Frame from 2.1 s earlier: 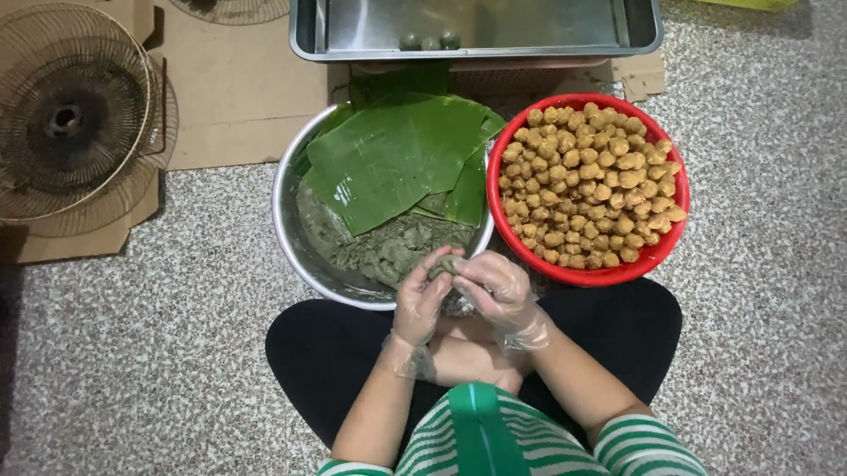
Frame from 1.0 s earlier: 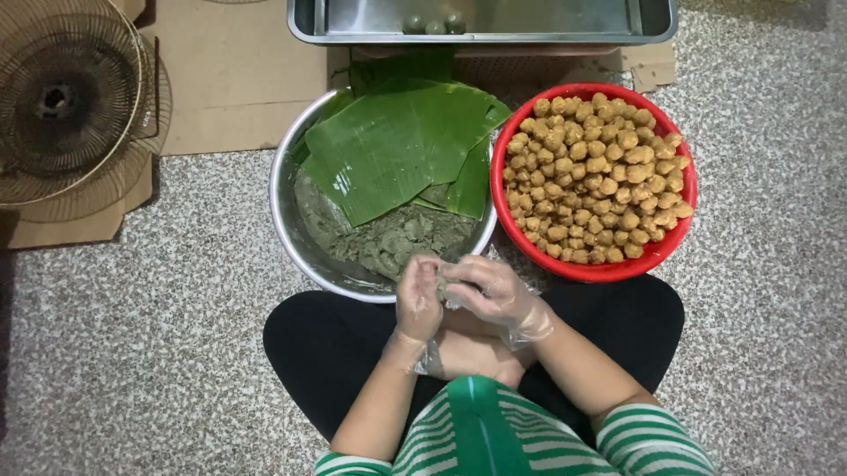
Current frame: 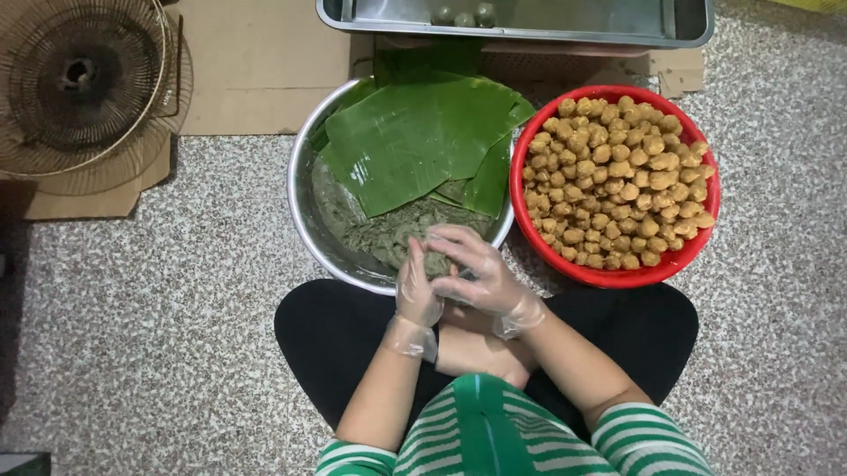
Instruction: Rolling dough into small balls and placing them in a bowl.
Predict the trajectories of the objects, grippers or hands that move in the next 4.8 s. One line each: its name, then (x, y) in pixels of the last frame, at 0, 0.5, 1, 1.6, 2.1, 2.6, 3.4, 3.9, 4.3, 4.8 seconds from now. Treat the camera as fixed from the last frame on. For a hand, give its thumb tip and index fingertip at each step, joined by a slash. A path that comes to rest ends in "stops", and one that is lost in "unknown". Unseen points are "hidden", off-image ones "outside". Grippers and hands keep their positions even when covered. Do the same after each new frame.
green dough ball: (435, 263) (431, 262) (438, 259) (436, 262) (448, 266) (460, 265) (438, 259) (432, 249) (447, 234) (464, 215)
left hand: (438, 265)/(424, 239) (406, 246)/(441, 243) (407, 242)/(451, 244) (407, 243)/(444, 236) (415, 255)/(460, 248) (460, 279)/(465, 238) (422, 238)/(436, 237) (397, 232)/(426, 211) (379, 227)/(404, 212) (396, 234)/(425, 214)
right hand: (428, 287)/(426, 245) (427, 310)/(417, 253) (453, 300)/(445, 247) (444, 296)/(434, 276) (450, 290)/(461, 240) (465, 274)/(469, 260) (454, 227)/(454, 213) (413, 236)/(421, 177) (397, 269)/(392, 211) (385, 270)/(372, 208)

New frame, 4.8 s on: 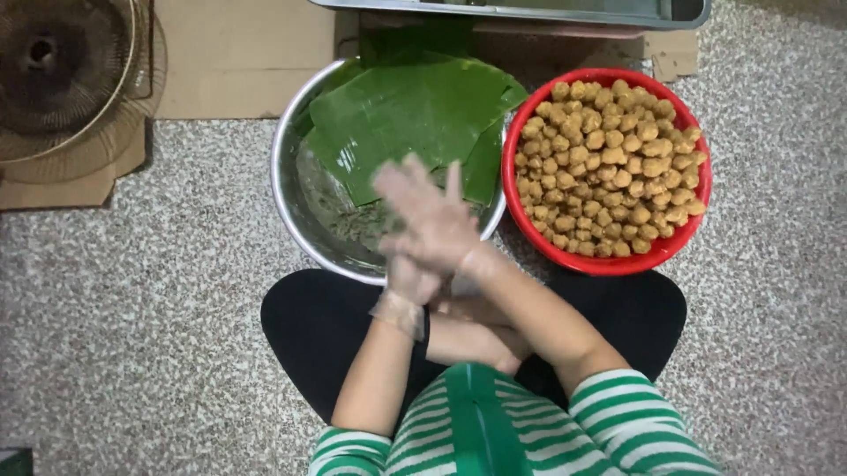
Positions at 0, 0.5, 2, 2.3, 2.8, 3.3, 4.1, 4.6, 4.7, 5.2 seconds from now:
green dough ball: (468, 208) (487, 191) outside stops
green dough ball: hidden hidden hidden (421, 225) (417, 237) (426, 239) (437, 249) (445, 256) (447, 258) (437, 237)
left hand: (396, 223)/(425, 203) (368, 215)/(402, 194) (360, 216)/(381, 205) (410, 211)/(398, 203) (419, 216)/(421, 211) (417, 216)/(414, 199) (371, 223)/(408, 194) (388, 261)/(433, 199) (460, 267)/(459, 232) (421, 230)/(437, 205)
right hand: (384, 260)/(372, 196) (503, 145)/(476, 184) (416, 244)/(419, 231) (428, 242)/(422, 212) (413, 252)/(414, 228) (422, 246)/(417, 230) (401, 228)/(387, 169) (390, 279)/(389, 188) (419, 243)/(424, 146) (414, 244)/(434, 184)

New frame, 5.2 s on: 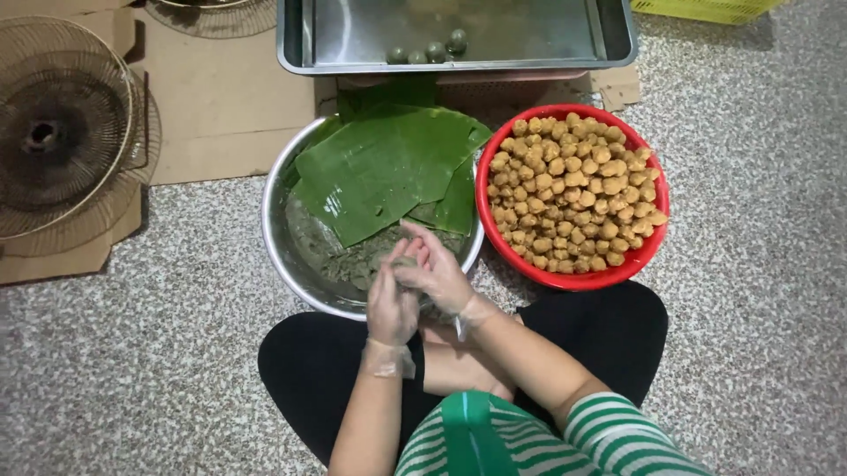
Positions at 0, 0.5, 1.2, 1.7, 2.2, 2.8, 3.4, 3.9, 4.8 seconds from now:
green dough ball: (405, 268) (401, 267) (408, 272) (416, 271) (431, 286) (441, 274) (447, 274) (431, 274) (416, 267)
yellow filling ball: hidden hidden hidden (578, 186) (442, 278) (437, 278) (446, 274) (428, 278) hidden
left hand: (388, 263)/(402, 238) (364, 268)/(395, 237) (399, 269)/(399, 245) (413, 267)/(412, 254) (425, 275)/(428, 262) (438, 280)/(435, 253) (446, 292)/(433, 265) (431, 275)/(421, 252) (408, 269)/(419, 257)
right hand: (383, 277)/(396, 220) (393, 255)/(400, 249) (528, 235)/(537, 224) (561, 186)/(582, 190) (438, 292)/(441, 266) (433, 299)/(429, 267) (448, 287)/(438, 269) (435, 300)/(431, 245) (419, 289)/(414, 263)

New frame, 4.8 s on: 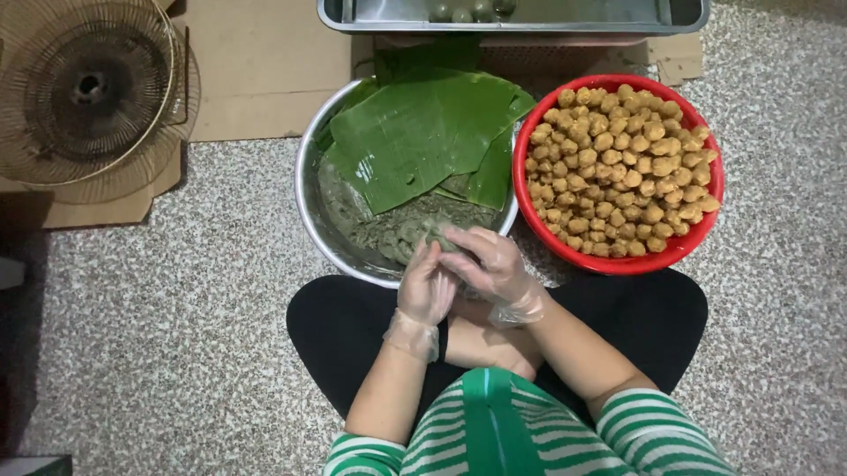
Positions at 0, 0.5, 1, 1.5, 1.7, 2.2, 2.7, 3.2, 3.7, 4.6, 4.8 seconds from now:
green dough ball: (442, 238) (438, 236) (446, 240) (444, 252) (453, 241) (442, 249) (440, 253) (432, 256) (442, 254) (435, 231) (403, 222)
left hand: (433, 240)/(445, 229) (446, 242)/(432, 212) (441, 248)/(440, 213) (454, 257)/(449, 230) (456, 254)/(446, 226) (426, 241)/(445, 223) (439, 252)/(444, 233) (407, 239)/(446, 232) (436, 247)/(440, 233) (421, 234)/(425, 211) (386, 224)/(392, 203)
right hand: (444, 261)/(440, 234) (452, 251)/(451, 235) (448, 244)/(450, 230) (447, 246)/(448, 233) (471, 225)/(473, 221) (453, 252)/(447, 217) (435, 281)/(436, 213) (436, 284)/(430, 234) (436, 269)/(437, 222) (439, 237)/(434, 200) (432, 248)/(442, 241)

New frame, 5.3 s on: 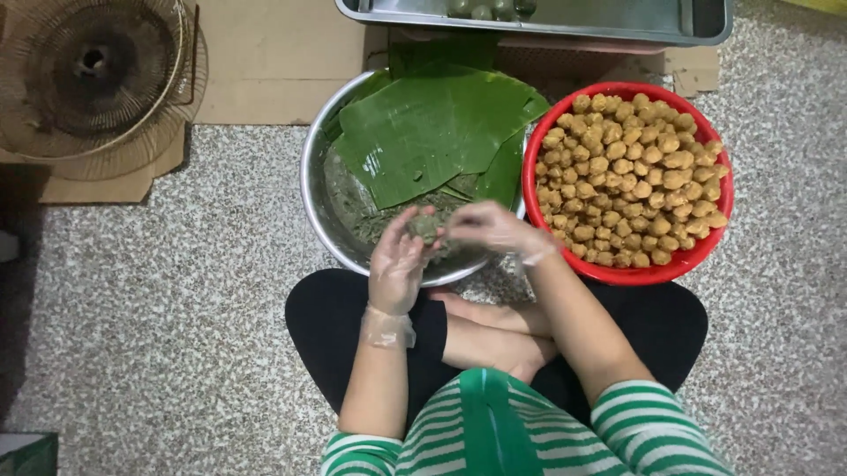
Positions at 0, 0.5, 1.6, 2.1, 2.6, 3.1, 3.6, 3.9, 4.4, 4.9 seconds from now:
green dough ball: (425, 229) (440, 237) (423, 246) hidden hidden hidden hidden hidden (446, 231) (459, 241)
left hand: (420, 237)/(411, 206) (452, 255)/(433, 214) (397, 231)/(427, 227) (439, 236)/(440, 205) (430, 237)/(438, 214) (428, 227)/(455, 211) (414, 224)/(450, 199) (402, 228)/(431, 211) (423, 219)/(445, 198) (443, 232)/(454, 215)
right hand: (452, 242)/(450, 238) (451, 257)/(442, 241) (446, 227)/(446, 212) (422, 241)/(435, 175) (400, 270)/(390, 216) (426, 240)/(413, 197) (410, 279)/(401, 223) (427, 278)/(414, 235) (476, 232)/(472, 196) (456, 262)/(449, 218)

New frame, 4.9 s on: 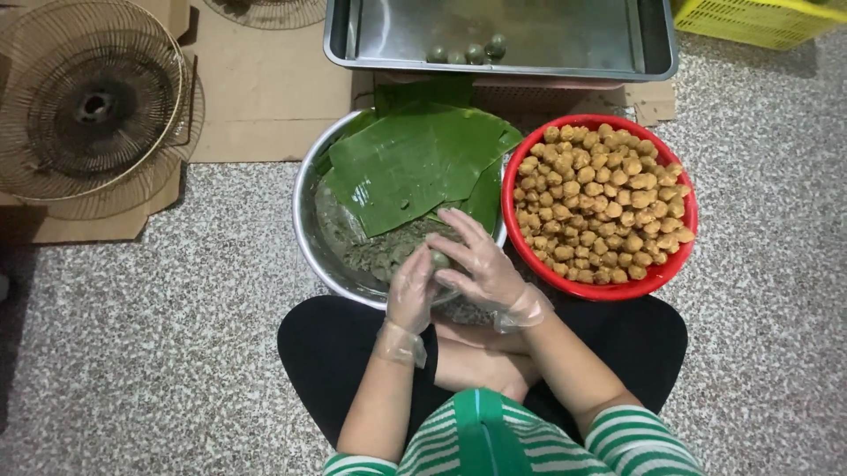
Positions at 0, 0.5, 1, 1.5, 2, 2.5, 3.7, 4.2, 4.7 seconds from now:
green dough ball: (438, 260) (436, 257) (446, 259) (444, 266) (445, 269) (438, 265) hidden (418, 256) (492, 218)
left hand: (423, 253)/(433, 237) (427, 258)/(438, 239) (443, 267)/(439, 237) (451, 280)/(444, 252) (443, 279)/(449, 254) (431, 269)/(431, 243) (410, 266)/(459, 245) (369, 249)/(411, 227) (379, 258)/(406, 233)
right hand: (435, 279)/(427, 238) (434, 270)/(430, 235) (439, 280)/(441, 242) (441, 269)/(444, 249) (453, 282)/(450, 271) (457, 268)/(459, 261) (409, 276)/(404, 222) (463, 244)/(456, 208) (506, 199)/(478, 207)

